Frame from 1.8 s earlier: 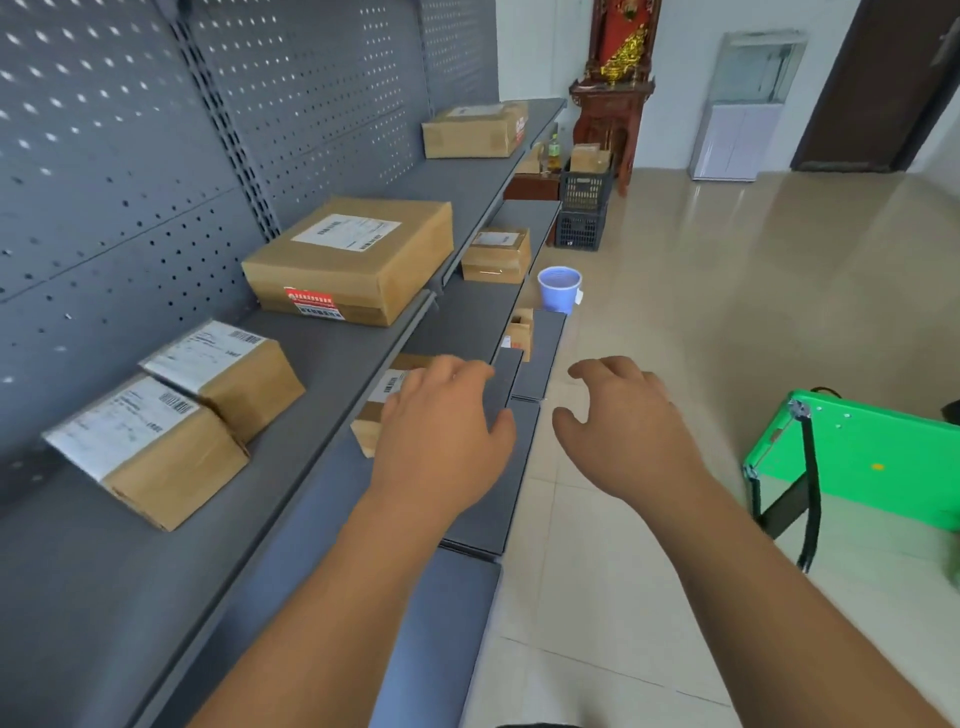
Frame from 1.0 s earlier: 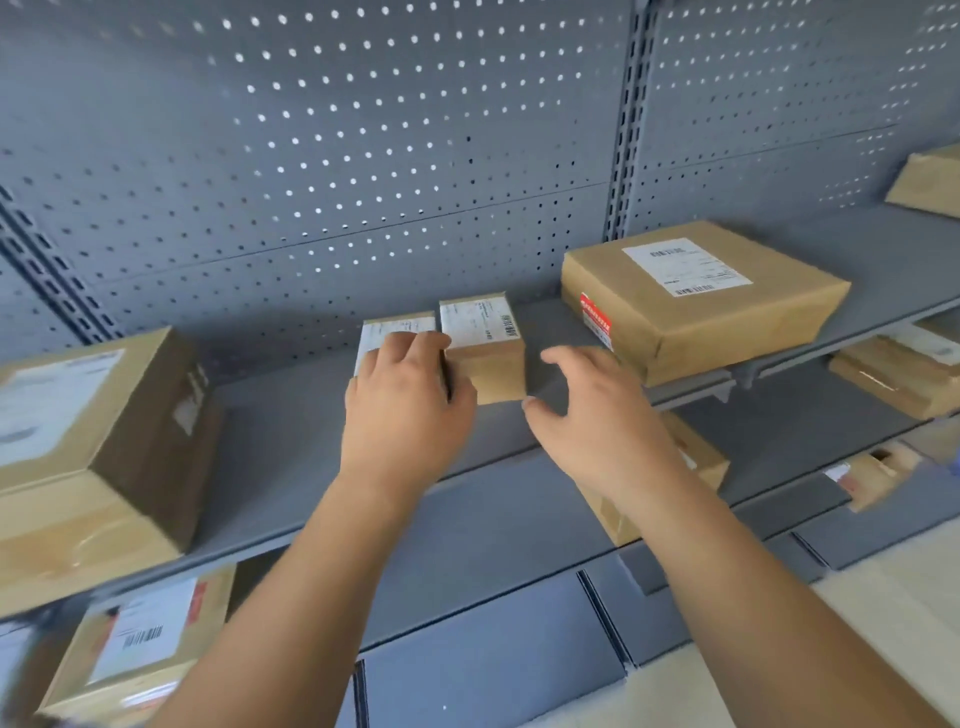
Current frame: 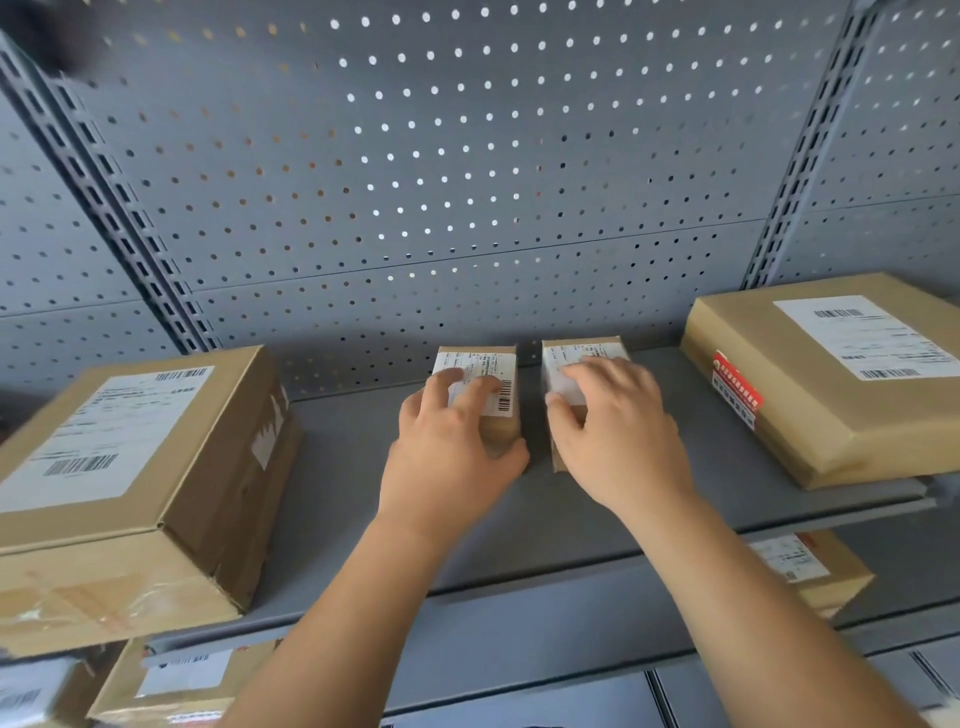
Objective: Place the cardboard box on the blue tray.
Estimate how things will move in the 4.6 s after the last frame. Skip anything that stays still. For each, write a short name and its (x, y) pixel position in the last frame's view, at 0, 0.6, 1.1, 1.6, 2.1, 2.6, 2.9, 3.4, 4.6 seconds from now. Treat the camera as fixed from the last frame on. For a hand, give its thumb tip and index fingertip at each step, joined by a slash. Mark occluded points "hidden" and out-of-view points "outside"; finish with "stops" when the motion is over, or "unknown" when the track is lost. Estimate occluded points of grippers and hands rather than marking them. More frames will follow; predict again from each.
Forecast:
small cardboard box with white label: (477, 390) (471, 399) (417, 447) (103, 677) hidden hidden hidden hidden hidden
small cardboard box with white label: (582, 390) (582, 385) (550, 405) (401, 493) hidden hidden hidden hidden hidden
left hand: (521, 439)/(496, 379) (524, 437)/(488, 382) (503, 476)/(446, 414) outside/(119, 637) unknown
right hand: (556, 397)/(567, 382) (565, 438)/(576, 397) (565, 457)/(555, 397) (421, 622)/(390, 490) unknown

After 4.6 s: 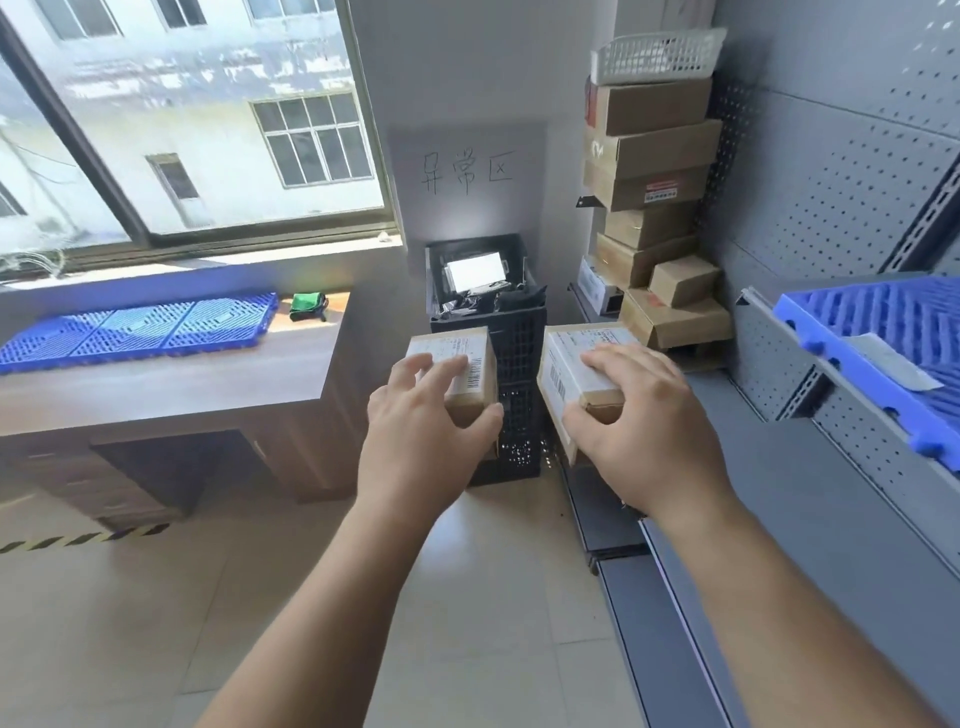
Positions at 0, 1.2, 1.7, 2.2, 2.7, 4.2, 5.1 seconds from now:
small cardboard box with white label: (453, 374) (800, 177) outside outside outside hidden hidden
small cardboard box with white label: (590, 381) (938, 199) outside outside outside outside hidden
left hand: (498, 399)/(466, 351) (809, 212)/(821, 168) outside outside outside unknown
right hand: (577, 407)/(584, 362) (921, 241)/outside outside outside outside unknown

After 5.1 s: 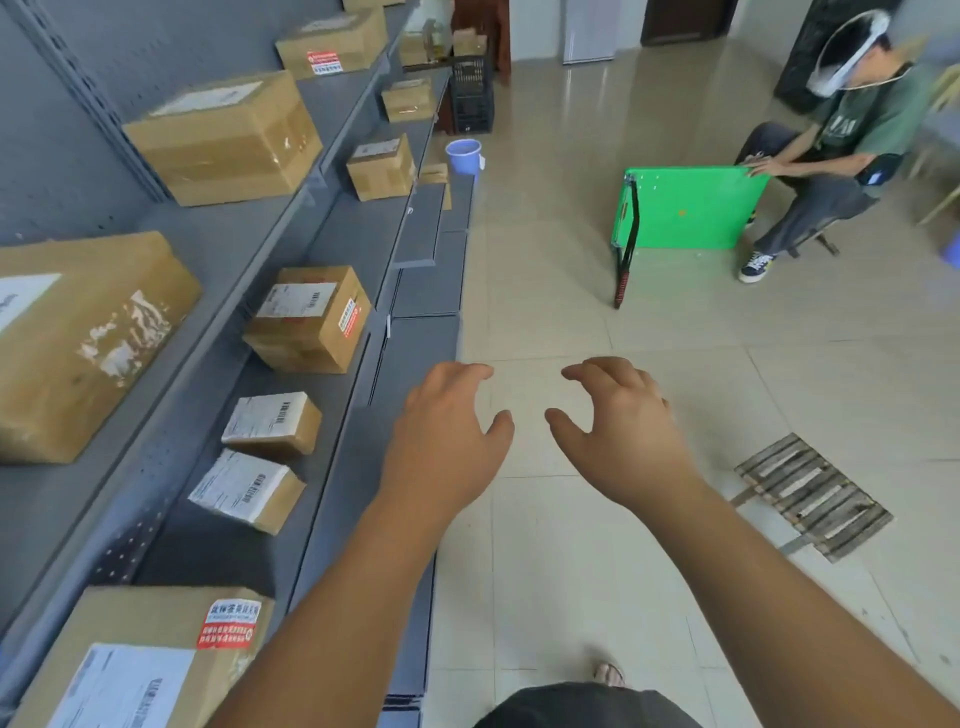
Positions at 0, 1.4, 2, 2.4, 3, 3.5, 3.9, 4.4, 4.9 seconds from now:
small cardboard box with white top: (246, 491) (246, 491) (246, 491) (242, 484) (240, 492) (239, 492) (260, 490) (318, 529) outside
small cardboard box with white top: (271, 423) (271, 423) (271, 423) (261, 421) (261, 427) (268, 410) (277, 410) (306, 439) (285, 606)
left hand: (504, 406)/(488, 365) (340, 331)/(317, 322) (277, 413)/(241, 426) (274, 441)/(222, 464) (279, 451)/(225, 470) (273, 441)/(217, 467) (290, 434)/(231, 467) (351, 441)/(304, 494) (405, 634)/outside
right hand: (551, 413)/(566, 375) (347, 290)/(338, 275) (282, 375)/(268, 368) (273, 426)/(246, 405) (281, 440)/(245, 419) (284, 411)/(250, 397) (296, 403)/(255, 391) (344, 416)/(290, 406) (365, 561)/(248, 577)

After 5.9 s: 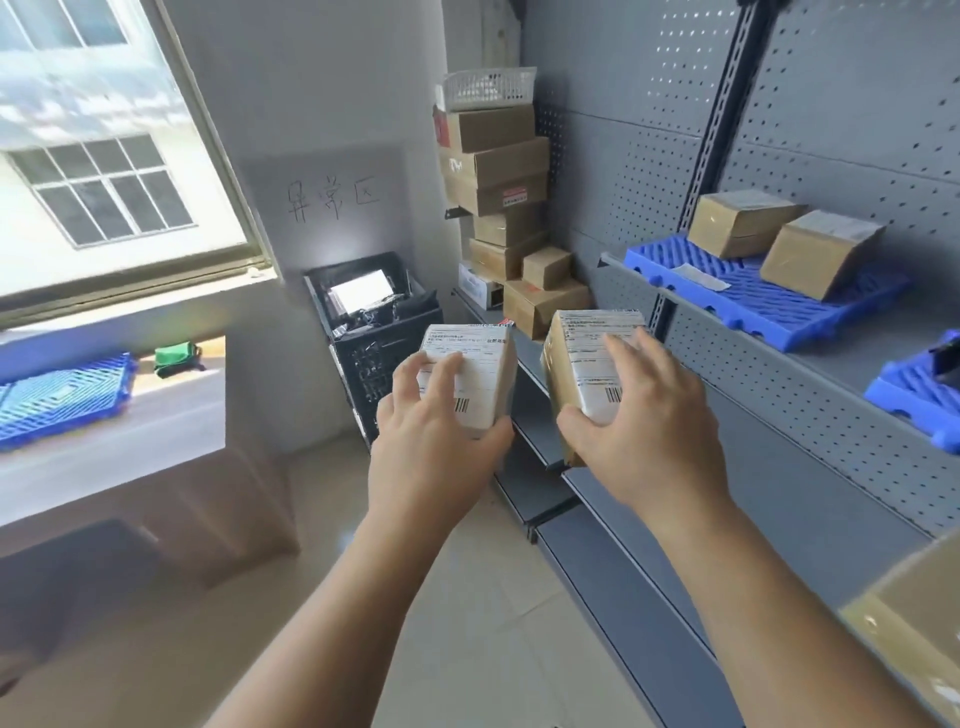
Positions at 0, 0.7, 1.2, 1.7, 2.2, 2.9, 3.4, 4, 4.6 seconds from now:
small cardboard box with white label: (742, 222) (742, 222) (742, 222) (742, 222) (742, 222) (742, 222) (742, 222) (742, 222) (722, 232)
small cardboard box with white label: (821, 252) (821, 252) (821, 252) (821, 252) (821, 252) (821, 252) (821, 252) (821, 252) (787, 264)
small cardboard box with white top: (468, 377) (524, 210) (583, 151) (696, 120) (763, 133) (755, 153) (754, 156) (754, 170) (760, 177)
small cardboard box with white top: (594, 372) (614, 221) (666, 168) (807, 146) (861, 168) (827, 177) (826, 179) stops
left hand: (502, 416)/(460, 351) (549, 235)/(519, 192) (595, 178)/(585, 137) (702, 147)/(700, 103) (773, 154)/(772, 114) (777, 117)/(772, 111) (780, 103)/(781, 103) (726, 121)/(758, 143) (729, 166)/(768, 172)
right hand: (570, 406)/(610, 337) (596, 235)/(631, 192) (637, 178)/(686, 139) (767, 156)/(839, 111) (827, 166)/(894, 143) (805, 140)/(859, 138) (837, 122)/(881, 126) (922, 128)/(911, 148) (899, 188)/(860, 186)

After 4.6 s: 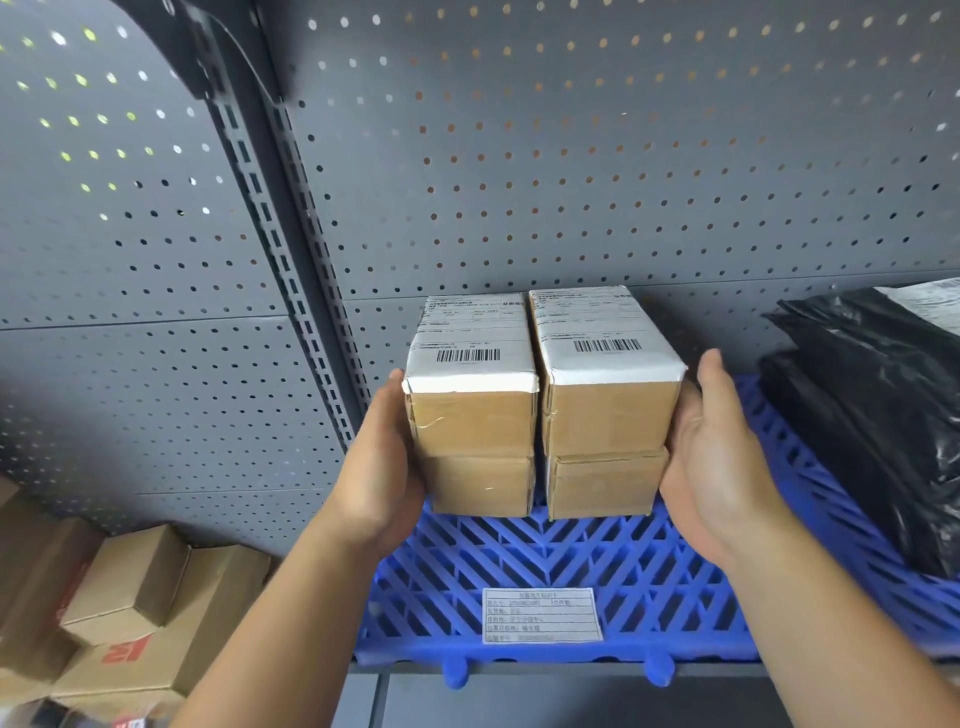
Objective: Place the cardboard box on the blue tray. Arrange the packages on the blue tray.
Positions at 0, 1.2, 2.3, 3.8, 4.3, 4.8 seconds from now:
left hand: (408, 377)/(476, 363) (491, 447)/(469, 382) (505, 498)/(401, 389) outside outside outside
right hand: (703, 352)/(620, 348) (638, 370)/(638, 347) (745, 430)/(721, 351) outside outside outside

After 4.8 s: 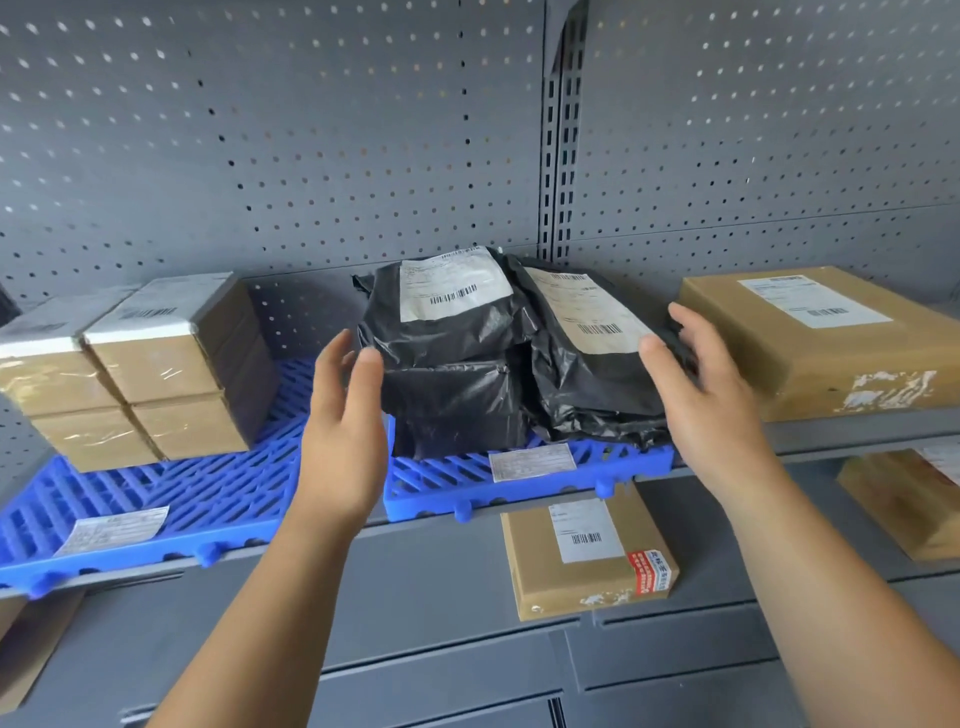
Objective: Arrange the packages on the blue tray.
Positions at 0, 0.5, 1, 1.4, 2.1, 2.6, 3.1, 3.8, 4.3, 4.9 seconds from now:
stack of black plastic mailer packages: (518, 353) (507, 356) (494, 357) stops
left hand: (373, 347)/(359, 320) (380, 331)/(430, 339) (375, 327)/(427, 331) (448, 372)/(429, 333) (447, 321)/(434, 273) (417, 320)/(435, 301) (425, 317)/(446, 293) (379, 306)/(444, 306) (391, 300)/(451, 304) (363, 321)/(414, 316)
right hand: (646, 337)/(666, 300) (607, 333)/(614, 298) (594, 332)/(607, 292) (579, 339)/(594, 288) (561, 341)/(555, 297) (568, 316)/(543, 285) (560, 327)/(527, 309) (609, 289)/(591, 281) (609, 289)/(591, 278) (617, 284)/(599, 275)

